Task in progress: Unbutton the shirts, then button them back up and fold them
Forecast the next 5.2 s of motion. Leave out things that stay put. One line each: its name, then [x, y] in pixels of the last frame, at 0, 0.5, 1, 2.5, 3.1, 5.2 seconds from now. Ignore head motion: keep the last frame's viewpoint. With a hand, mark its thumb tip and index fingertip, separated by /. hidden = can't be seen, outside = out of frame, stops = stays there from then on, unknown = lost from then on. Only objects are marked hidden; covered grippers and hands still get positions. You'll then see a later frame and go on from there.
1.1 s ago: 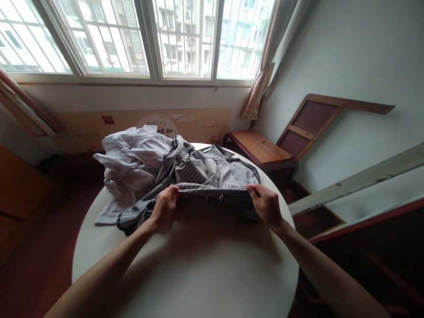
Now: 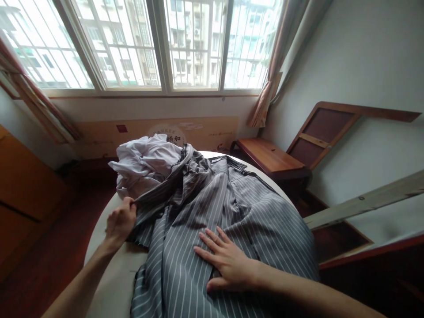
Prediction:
black shirt with white stripes: [215, 231] [214, 240] [219, 240] [207, 234] [213, 238] [214, 230]
left hand: [135, 204]/[134, 205] [215, 228]/[216, 216] [201, 270]/[211, 242] outside [217, 265]/[217, 226] [209, 156]/[202, 149]
right hand: [210, 293]/[195, 249] [216, 217]/[210, 218] [297, 226]/[304, 222] outside [238, 209]/[234, 196] [223, 161]/[227, 157]

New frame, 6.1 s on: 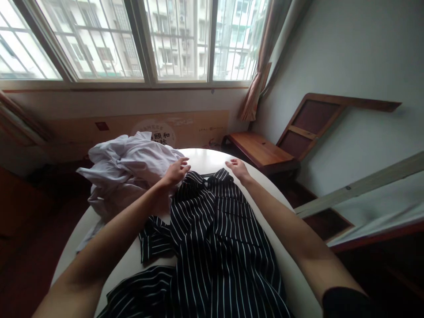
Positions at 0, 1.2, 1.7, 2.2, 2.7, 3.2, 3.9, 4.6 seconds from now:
black shirt with white stripes: [211, 247] [212, 240] [210, 239] [211, 237] stops
left hand: [191, 170]/[191, 166] [191, 175]/[197, 173] [199, 170]/[199, 168] [201, 180]/[202, 178] [203, 173]/[205, 172] stops
right hand: [226, 164]/[229, 164] [223, 163]/[227, 163] [215, 180]/[217, 177] [215, 172]/[214, 171] [208, 174]/[209, 175] [208, 176]/[207, 175] stops

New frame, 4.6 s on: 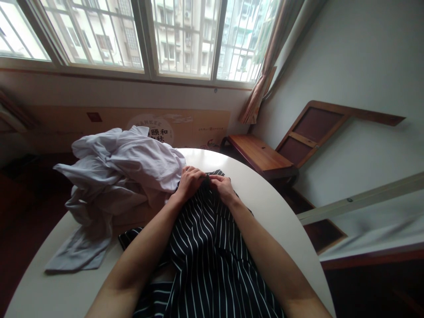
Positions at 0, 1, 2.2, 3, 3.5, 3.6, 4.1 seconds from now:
left hand: [205, 177]/[206, 178] [204, 177]/[208, 176] [205, 177]/[207, 176] [212, 177]/[208, 181] [208, 175]/[208, 177] [208, 176]/[208, 177] [193, 163]/[188, 160]
right hand: [209, 180]/[208, 178] [209, 179]/[208, 178] [210, 179]/[208, 177] [214, 178]/[210, 178] [213, 178]/[211, 178] [213, 177]/[211, 177] [221, 166]/[225, 165]

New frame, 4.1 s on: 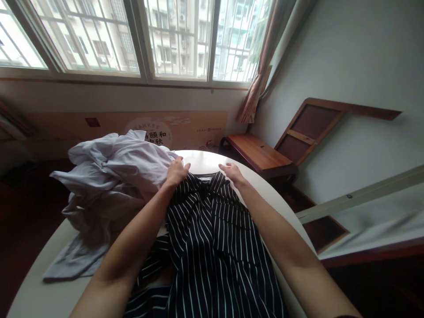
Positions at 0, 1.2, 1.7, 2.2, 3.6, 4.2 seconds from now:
black shirt with white stripes: [211, 246] [206, 255] stops
left hand: [191, 166]/[186, 163] [186, 254]/[194, 223] [203, 193]/[201, 193] [207, 189]/[206, 191] stops
right hand: [219, 168]/[223, 167] [223, 232]/[217, 211] [209, 191]/[210, 190] [213, 191]/[213, 192] [210, 192]/[209, 186] [210, 191]/[211, 187]

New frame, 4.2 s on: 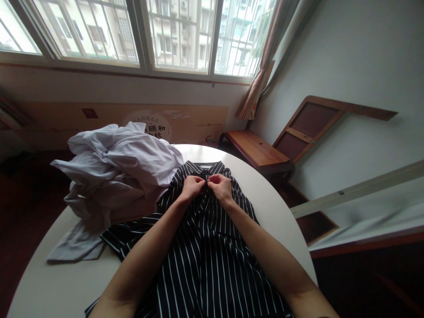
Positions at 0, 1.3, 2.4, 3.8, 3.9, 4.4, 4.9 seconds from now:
black shirt with white stripes: [202, 242] [204, 255] [204, 271] [204, 271] [203, 270] [206, 275] [205, 273]
left hand: [206, 182]/[207, 184] [204, 228]/[204, 203] [206, 212]/[206, 208] [200, 197]/[200, 199] [201, 197]/[201, 199] [205, 198]/[205, 199] [211, 202]/[211, 203]
right hand: [208, 183]/[209, 180] [244, 189]/[241, 183] [218, 213]/[220, 217] [205, 209]/[210, 204] [208, 206]/[210, 204] [217, 206]/[218, 200] [222, 211]/[218, 202]

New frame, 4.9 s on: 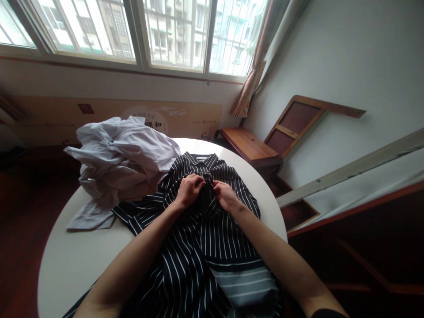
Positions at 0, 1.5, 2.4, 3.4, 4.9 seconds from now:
right hand: [214, 189]/[211, 182] [208, 183]/[206, 184] [207, 186]/[204, 184] [204, 185]/[203, 189] [205, 182]/[206, 181]

